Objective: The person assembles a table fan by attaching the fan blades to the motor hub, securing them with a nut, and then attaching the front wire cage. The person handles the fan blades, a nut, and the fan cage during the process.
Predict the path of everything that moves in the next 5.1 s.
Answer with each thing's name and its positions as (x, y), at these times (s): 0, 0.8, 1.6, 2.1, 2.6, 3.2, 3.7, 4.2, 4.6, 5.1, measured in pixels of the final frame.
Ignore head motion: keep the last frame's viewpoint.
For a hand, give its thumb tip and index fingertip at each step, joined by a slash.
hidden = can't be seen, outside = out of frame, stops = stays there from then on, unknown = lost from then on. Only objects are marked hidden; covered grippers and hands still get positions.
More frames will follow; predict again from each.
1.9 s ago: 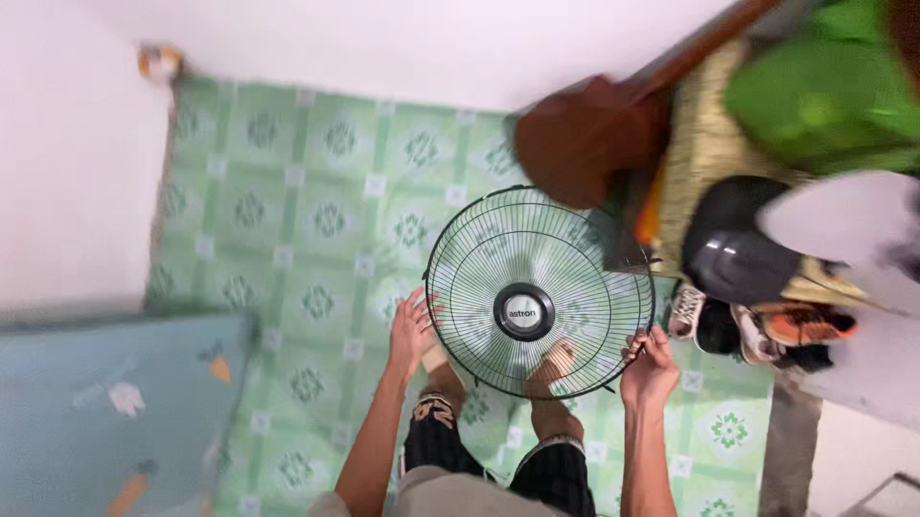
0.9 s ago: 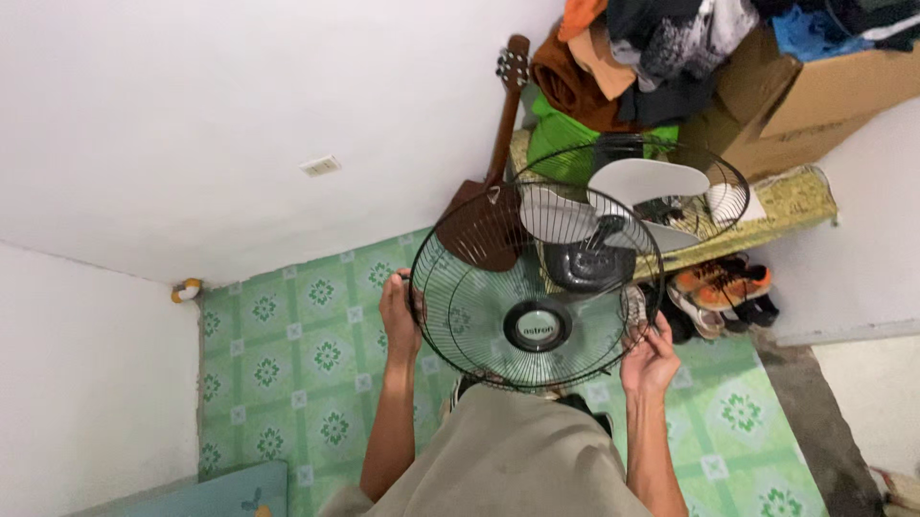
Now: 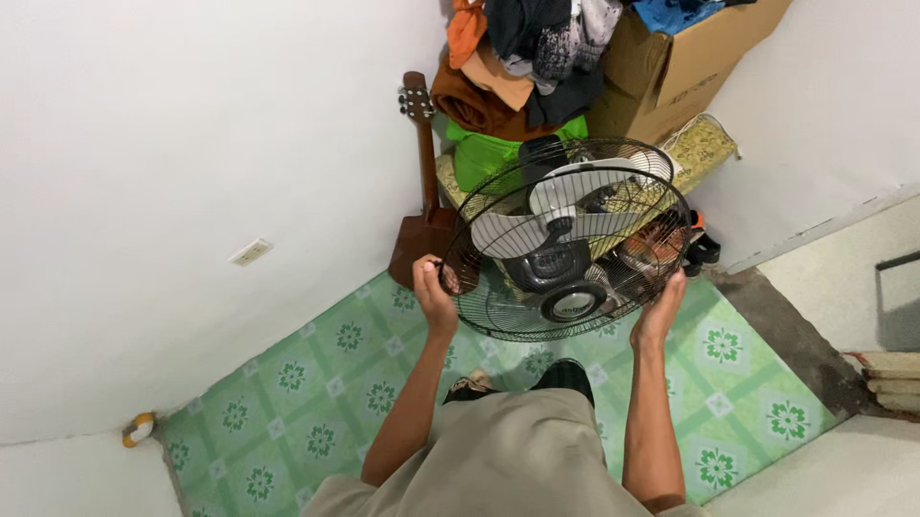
black wire front fan cage: (566, 266) (570, 230) stops
left hand: (427, 267)/(440, 264) (448, 246)/(456, 240) (451, 227)/(447, 223) (448, 226)/(446, 222) (446, 224)/(445, 220) (443, 229)/(444, 224) (444, 229)/(447, 225) (447, 229)/(457, 225) (447, 233)/(453, 226) (445, 234)/(450, 230)
right hand: (679, 280)/(678, 269) (673, 224)/(673, 207) (666, 224)/(666, 209) (663, 223)/(667, 210) (660, 224)/(663, 212) (658, 224)/(663, 209) (658, 223)/(657, 205) (659, 223)/(659, 205) (660, 221)/(653, 205) (658, 226)/(661, 211)

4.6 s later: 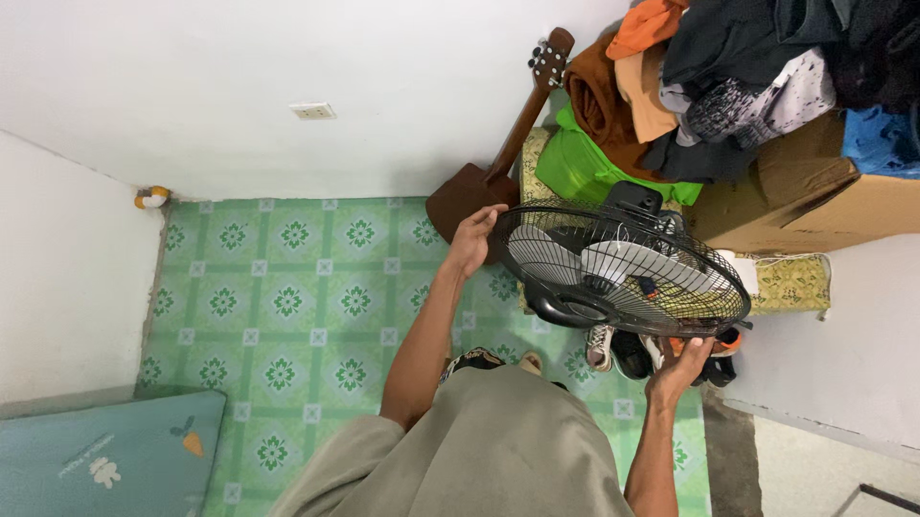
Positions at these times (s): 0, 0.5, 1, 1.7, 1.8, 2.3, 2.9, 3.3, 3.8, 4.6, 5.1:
left hand: (493, 212)/(504, 209) (492, 211)/(499, 209) (495, 220)/(498, 212) (496, 219)/(495, 211) (497, 219)/(497, 211) (500, 219)/(499, 211) (495, 218)/(496, 211) (502, 223)/(502, 214) stops
right hand: (700, 339)/(706, 318) (695, 340)/(710, 327) (700, 348)/(712, 335) (695, 347)/(712, 332) (697, 349)/(714, 334) (697, 350)/(711, 337) (697, 348)/(716, 338) (700, 351)/(725, 344) (652, 345)/(725, 333) (650, 350)/(720, 339) (650, 353)/(719, 345)

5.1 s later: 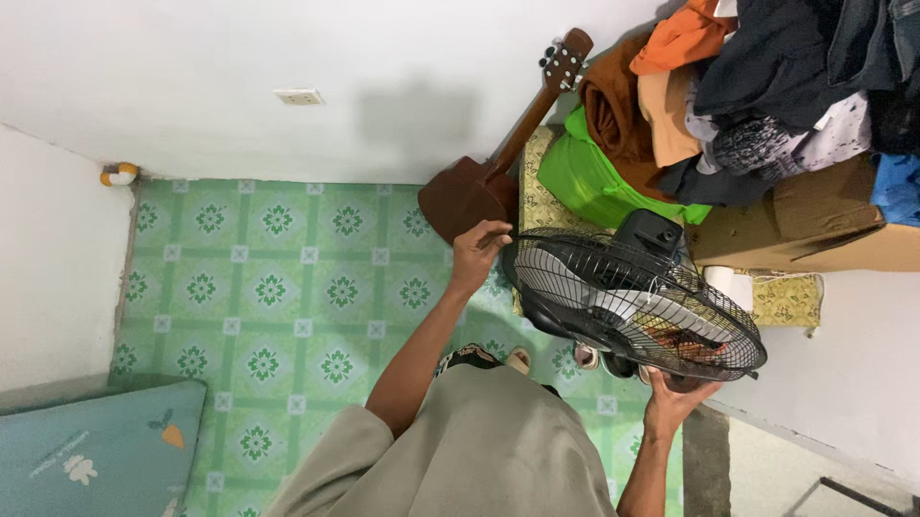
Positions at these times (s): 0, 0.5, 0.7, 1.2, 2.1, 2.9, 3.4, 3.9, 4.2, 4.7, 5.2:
black wire front fan cage: (627, 313) (629, 315) (627, 315) (630, 314) (623, 299) (630, 310) (647, 321) (653, 323) (651, 320) (645, 317) (642, 316)
left hand: (508, 240)/(509, 229) (509, 240)/(508, 231) (508, 241)/(509, 234) (514, 248)/(515, 245) (721, 417)/(790, 369) (694, 384)/(767, 359) (692, 385)/(761, 361) (688, 382)/(754, 361) stops
right hand: (651, 367)/(721, 364) (655, 365)/(726, 371) (651, 367)/(718, 366) (658, 359)/(728, 374) (657, 367)/(718, 364) (634, 364)/(698, 356) (722, 374)/(710, 350) (723, 372)/(710, 352) (708, 360)/(703, 345) (708, 356)/(693, 342) (707, 359)/(691, 341)

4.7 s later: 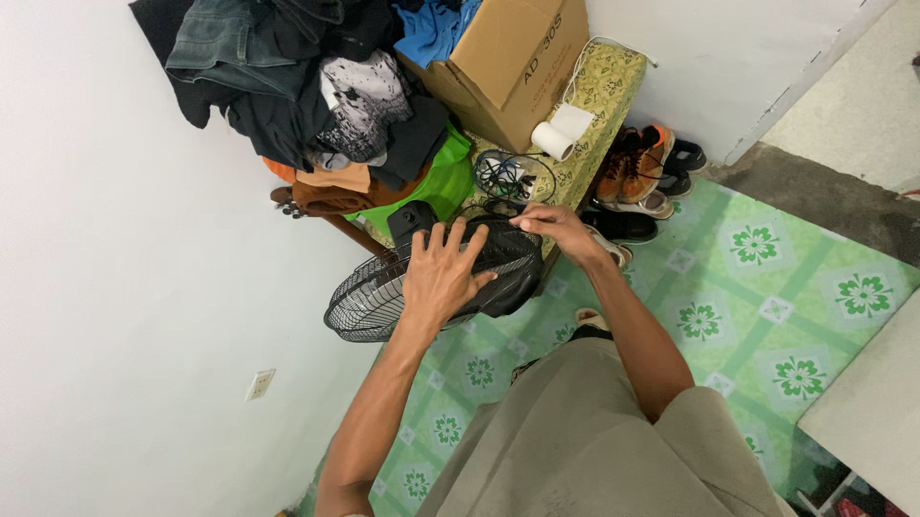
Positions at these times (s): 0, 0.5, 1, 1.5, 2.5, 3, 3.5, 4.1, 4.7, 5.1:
black wire front fan cage: (428, 284) (428, 285) (428, 287) (442, 278) (445, 270) (445, 267) (454, 278) (449, 287) (453, 301) (464, 317)
left hand: (492, 280)/(482, 226) (493, 281)/(484, 228) (492, 277)/(467, 219) (416, 343)/(399, 349) (487, 316)/(487, 299) (473, 312)/(494, 292) (488, 293)/(508, 263) (497, 286)/(506, 256) (512, 256)/(510, 249) (512, 257)/(514, 247)
right hand: (521, 224)/(514, 224) (522, 226)/(516, 224) (548, 224)/(534, 217) (545, 230)/(535, 224) (543, 224)/(531, 231) (540, 228)/(528, 228) (540, 215)/(526, 228) (538, 231)/(531, 247) (550, 241)/(540, 252) (544, 248)/(537, 256)

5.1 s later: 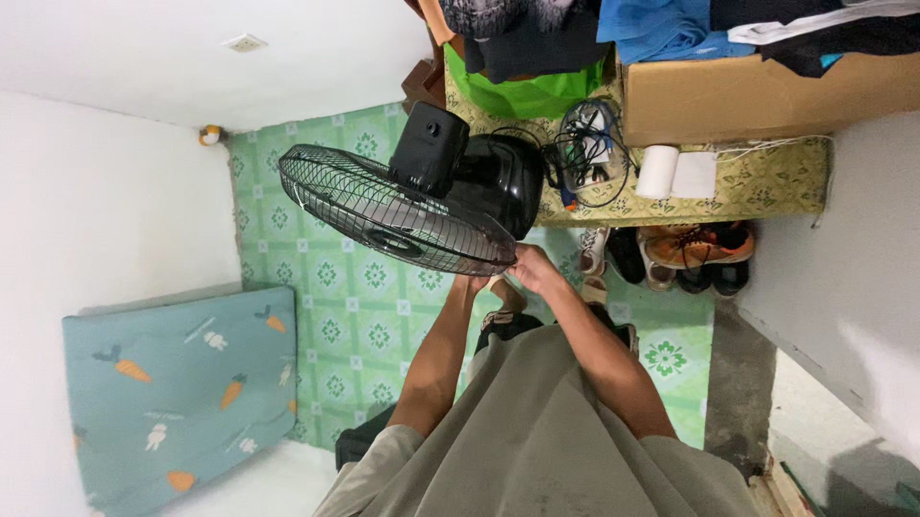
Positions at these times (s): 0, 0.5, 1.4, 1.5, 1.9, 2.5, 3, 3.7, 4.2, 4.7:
black wire front fan cage: (395, 218) (401, 214) (411, 209) (411, 209) (410, 209) (419, 196) (435, 186) (467, 192) (472, 190) (458, 192)
left hand: (478, 223)/(490, 218) (483, 222)/(496, 216) (488, 221)/(499, 214) (487, 221)/(496, 214) (488, 219)/(496, 214) (488, 215)/(493, 207) (482, 221)/(487, 210) (391, 190)/(403, 180) (405, 190)/(419, 183) (403, 185)/(415, 184)
right hand: (509, 242)/(498, 241) (513, 237)/(504, 235) (518, 233)/(510, 232) (523, 233)/(514, 233) (519, 228)/(509, 227) (535, 230)/(529, 221) (488, 248)/(501, 230) (481, 255)/(496, 230) (487, 257)/(500, 231) (405, 277)/(409, 260)

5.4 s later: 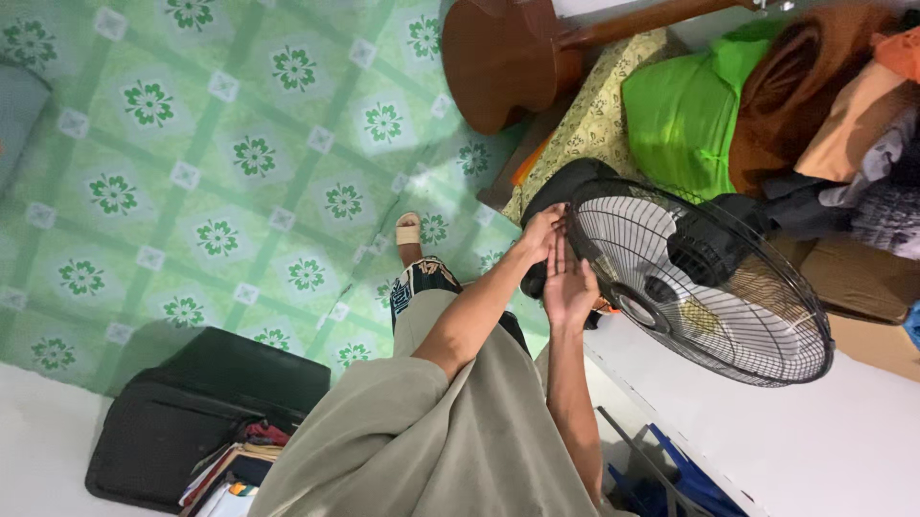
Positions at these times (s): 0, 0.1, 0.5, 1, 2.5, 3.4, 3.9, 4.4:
black wire front fan cage: (687, 287) (684, 288) (676, 283) (674, 279) (676, 285) (677, 279) (686, 273) (655, 293)
left hand: (569, 198)/(573, 199) (566, 200)/(571, 198) (557, 197)/(558, 195) (558, 202)/(560, 198) (561, 202)/(575, 201) (575, 198)/(589, 205) (582, 204)/(597, 202) (560, 191)/(578, 199)
right hand: (580, 261)/(573, 245) (564, 266)/(564, 255) (654, 306)/(753, 286) (665, 304)/(765, 270) (664, 303)/(765, 267) (670, 298)/(765, 261) (674, 295)/(782, 256) (786, 358)/(886, 353)

